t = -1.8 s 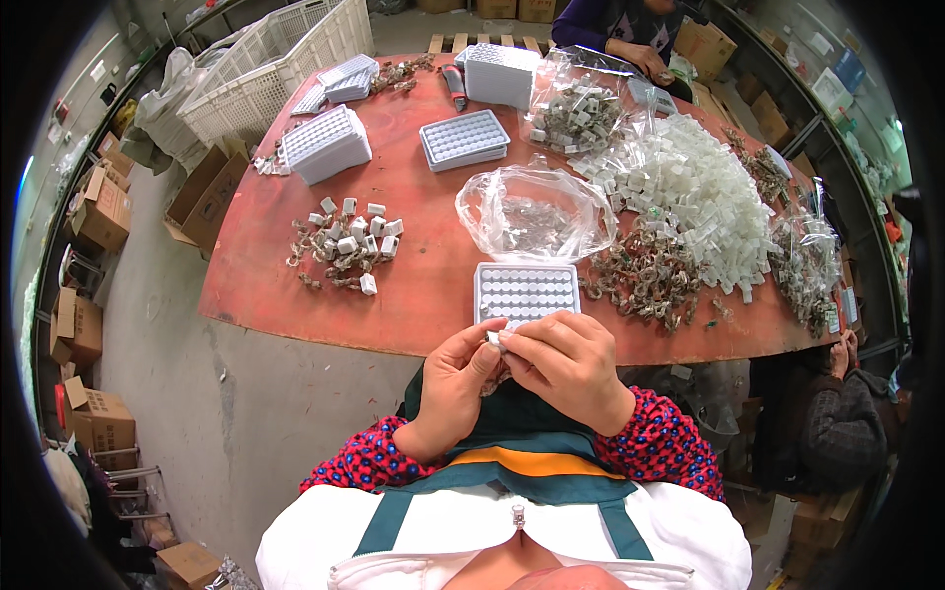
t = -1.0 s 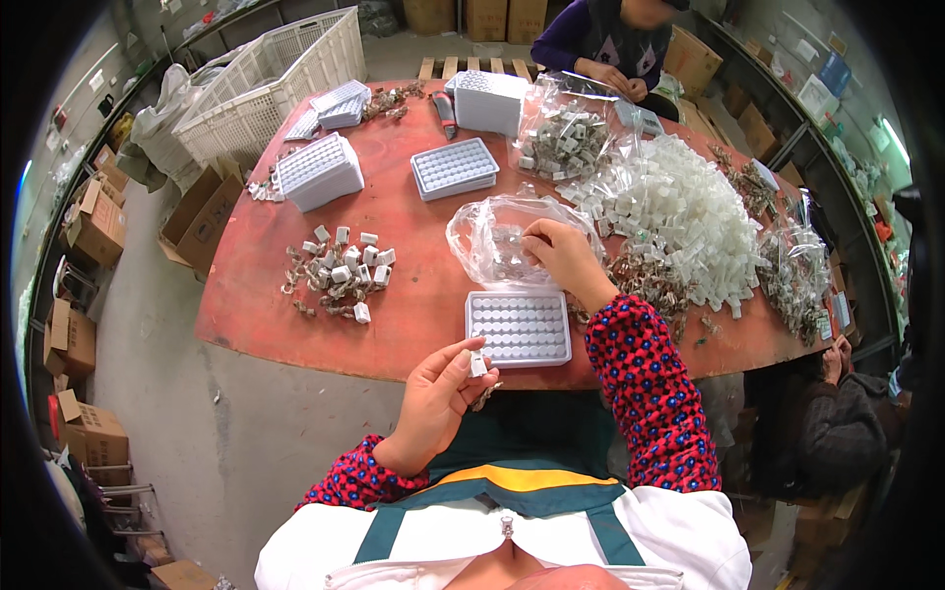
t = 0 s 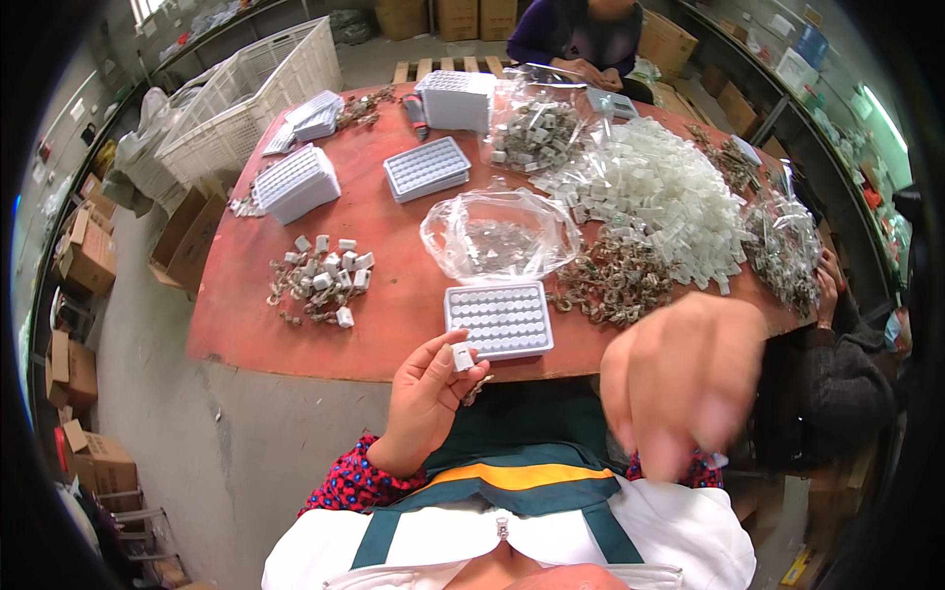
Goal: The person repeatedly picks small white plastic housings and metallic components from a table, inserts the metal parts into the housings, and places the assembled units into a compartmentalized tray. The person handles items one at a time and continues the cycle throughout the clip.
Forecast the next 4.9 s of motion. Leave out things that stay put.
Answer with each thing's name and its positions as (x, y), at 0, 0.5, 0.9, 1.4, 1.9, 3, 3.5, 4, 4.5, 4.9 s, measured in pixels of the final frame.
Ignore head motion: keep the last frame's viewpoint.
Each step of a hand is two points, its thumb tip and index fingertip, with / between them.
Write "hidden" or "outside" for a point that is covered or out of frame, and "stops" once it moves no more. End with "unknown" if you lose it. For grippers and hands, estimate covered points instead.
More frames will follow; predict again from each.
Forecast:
white plastic housing with metal clasp: (462, 357) (477, 365) (480, 368) (484, 371) (486, 365) hidden hidden hidden hidden hidden
white hinged plastic housing: hidden hidden hidden hidden hidden hidden (414, 262) (375, 250) (482, 311) (519, 334)
metal keychain clasp component: hidden hidden hidden hidden hidden hidden hidden (549, 300) (595, 304) (598, 324)
left hand: (437, 350)/(461, 331) (457, 362)/(482, 339) (464, 360)/(483, 340) (463, 361)/(485, 347) (465, 352)/(485, 339) (503, 329)/(506, 292) (410, 267)/(398, 247) (379, 266)/(385, 258) (507, 323)/(513, 313) (531, 334)/(551, 329)
right hand: (650, 417)/(656, 420) (497, 361)/(493, 349) (500, 368)/(490, 355) (498, 368)/(497, 358) (503, 364)/(503, 352) (567, 274)/(564, 265) (588, 313)/(585, 304) (559, 307)/(558, 296) (602, 281)/(588, 279) (611, 307)/(597, 301)

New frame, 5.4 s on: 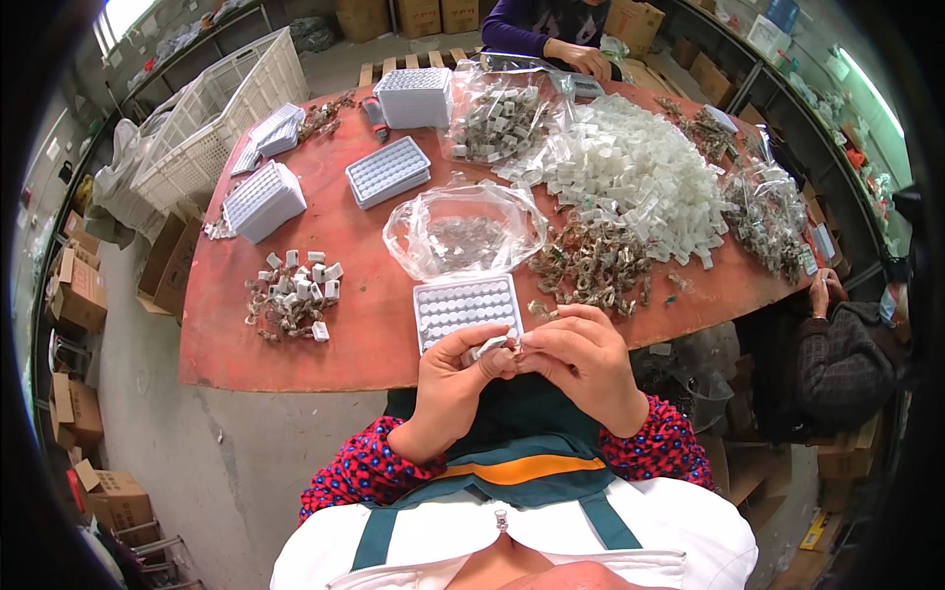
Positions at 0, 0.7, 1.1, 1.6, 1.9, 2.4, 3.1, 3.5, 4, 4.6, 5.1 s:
white hinged plastic housing: (492, 347) (476, 338) (476, 348) (474, 358) (463, 349) (459, 345) (455, 344) (390, 337) (402, 332) (421, 334) (420, 335)
metal keychain clasp component: (515, 345) (526, 342) (509, 348) (497, 373) (483, 389) (487, 375) (485, 381) (413, 402) (418, 401) stops
left hand: (500, 355)/(506, 328) (469, 343)/(494, 321) (487, 368)/(490, 338) (489, 382)/(481, 350) (481, 374)/(470, 343) (467, 360)/(466, 335) (461, 358)/(468, 336) (388, 349)/(396, 329) (407, 357)/(406, 330) (424, 362)/(422, 332) (421, 361)/(419, 335)
right hand: (526, 362)/(527, 340) (532, 344)/(528, 334) (515, 352)/(512, 341) (504, 373)/(498, 367) (498, 385)/(482, 354) (493, 366)/(490, 362) (486, 368)/(485, 357) (457, 324)/(457, 316) (442, 332)/(431, 320) (443, 358)/(429, 348) (437, 356)/(430, 344)

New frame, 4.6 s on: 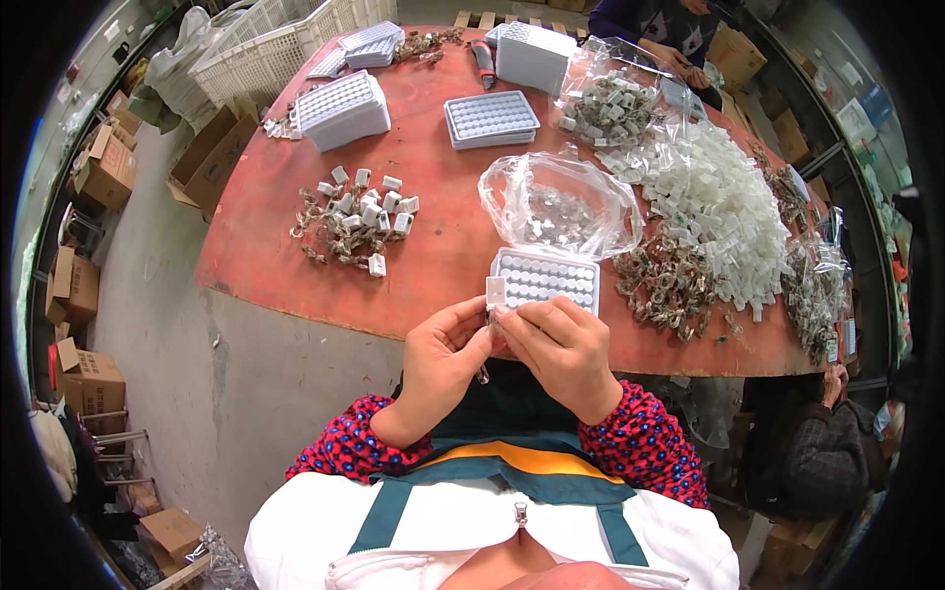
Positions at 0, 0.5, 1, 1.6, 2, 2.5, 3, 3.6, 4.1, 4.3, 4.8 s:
white hinged plastic housing: (496, 299) (494, 300) (474, 289) (496, 299) (493, 297) (448, 272) (449, 267) (452, 268) (454, 273) (467, 292) (488, 308)
metal keychain clasp component: (481, 373) (477, 370) (458, 362) (474, 370) (458, 361) (440, 351) (444, 349) (445, 348) (450, 353) (455, 366) (470, 379)
white compartment tray: (546, 285) (546, 285) (546, 285) (546, 285) (546, 285) (539, 289) (537, 287) (503, 108) (498, 116) stops
left hand: (489, 330)/(493, 297) (486, 328)/(489, 299) (470, 315)/(470, 287) (488, 324)/(489, 290) (487, 324)/(489, 293) (444, 291)/(446, 270) (445, 286)/(447, 265) (450, 287)/(450, 267) (448, 294)/(452, 272) (458, 314)/(463, 291) (480, 337)/(482, 299)
right hand: (512, 331)/(506, 318) (507, 328)/(505, 314) (511, 321)/(511, 311) (511, 327)/(513, 308) (502, 336)/(506, 317) (535, 336)/(540, 315) (541, 329)/(550, 324) (513, 126)/(520, 124) (524, 284)/(527, 275) (516, 323)/(505, 309) (499, 333)/(505, 321)

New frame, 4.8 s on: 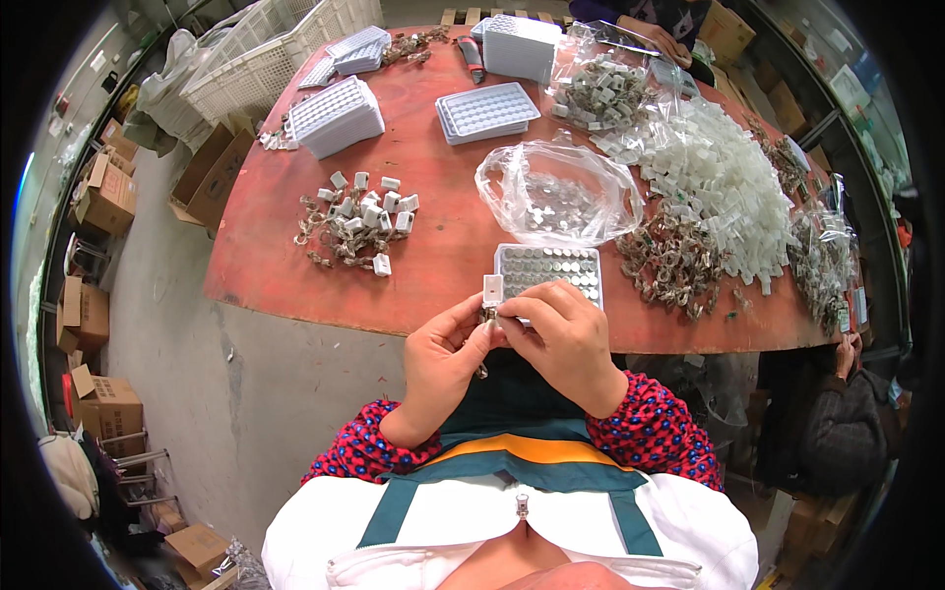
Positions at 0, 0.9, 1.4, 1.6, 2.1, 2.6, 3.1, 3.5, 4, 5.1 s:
white hinged plastic housing: (493, 298) (518, 308) (518, 321) (514, 323) (504, 318) (496, 311) (489, 312) (494, 313) stops
metal keychain clasp component: (481, 370) (491, 374) (513, 360) (509, 363) (525, 354) (504, 364) stops
left hand: (488, 328)/(487, 291) (511, 323)/(515, 293) (517, 339)/(515, 295) (514, 339)/(514, 302) (508, 327)/(505, 295) (490, 321)/(497, 288) (465, 303)/(490, 287) (469, 303)/(494, 286) (480, 308)/(507, 292) (478, 306)/(503, 291)
right hand: (506, 322)/(511, 309) (529, 302)/(532, 283) (536, 339)/(528, 317) (532, 345)/(525, 324) (529, 331)/(523, 309) (527, 197)/(525, 188) (530, 205)/(533, 195) (561, 190)/(554, 185) (547, 297)/(545, 289) (578, 176)/(575, 181)

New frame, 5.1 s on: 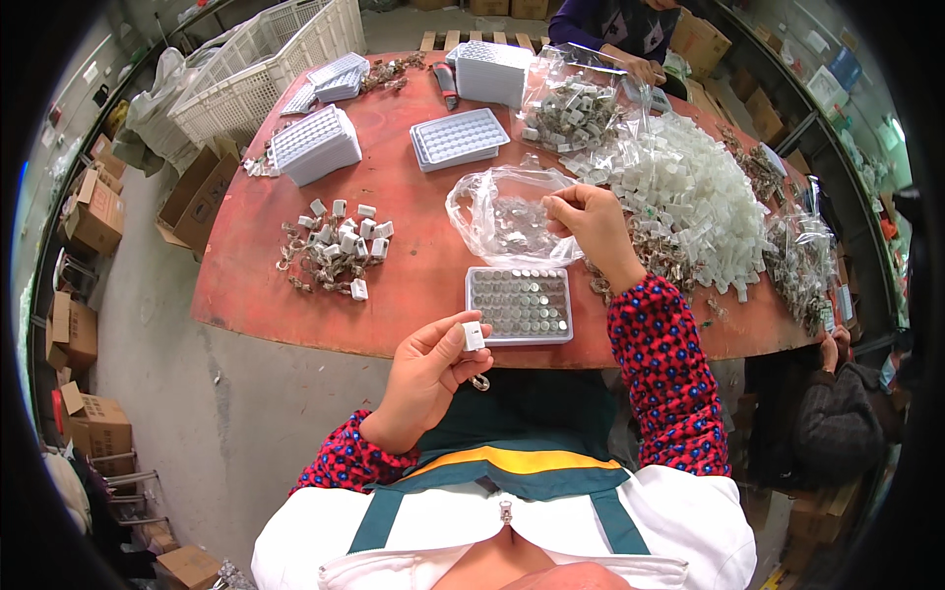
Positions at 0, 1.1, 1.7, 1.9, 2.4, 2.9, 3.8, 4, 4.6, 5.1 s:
white hinged plastic housing: (472, 336) (461, 333) (460, 328) (449, 328) hidden hidden hidden hidden hidden hidden
metal keychain clasp component: (480, 382) (468, 378) (468, 373) (468, 369) (476, 372) (503, 407) (510, 417) (504, 409) (510, 412) (491, 396)
left hand: (450, 327)/(474, 312) (438, 325)/(462, 310) (440, 318)/(460, 305) (446, 306)/(464, 301) (488, 316)/(494, 323) (494, 335)/(501, 361) (490, 340)/(503, 370) (488, 339)/(500, 368) (488, 338)/(503, 368) (495, 348)/(504, 354)
right hand: (546, 198)/(544, 202) (515, 215)/(521, 212) (524, 219)/(521, 215) (542, 218)/(538, 209) (508, 326)/(503, 318) (518, 354)/(512, 338) (526, 364)/(507, 350) (515, 362)/(503, 353) (519, 358)/(508, 348) (515, 357)/(504, 339)

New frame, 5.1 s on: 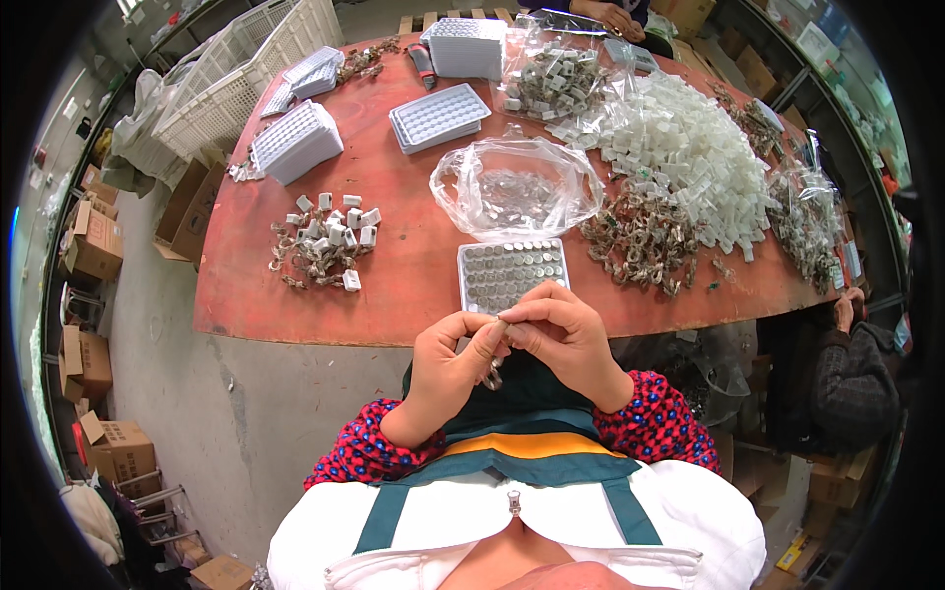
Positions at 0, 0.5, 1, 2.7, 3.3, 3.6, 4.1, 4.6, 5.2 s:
metal keychain clasp component: (492, 378) (483, 365) (474, 325) (469, 374) (475, 371) hidden hidden hidden hidden
left hand: (491, 328)/(502, 333) (501, 304)/(508, 305) (476, 250)/(485, 256) (461, 338)/(475, 304) (454, 325)/(467, 298) (320, 228)/(306, 201) (452, 280)/(455, 253) (530, 332)/(536, 296) (482, 310)/(522, 291)
right hand: (513, 335)/(500, 317) (514, 300)/(507, 290) (535, 186)/(532, 187) (500, 334)/(492, 321) (506, 323)/(503, 307) (672, 169)/(671, 167) (670, 164)/(669, 160) (602, 205)/(607, 205) (650, 142)/(650, 141)

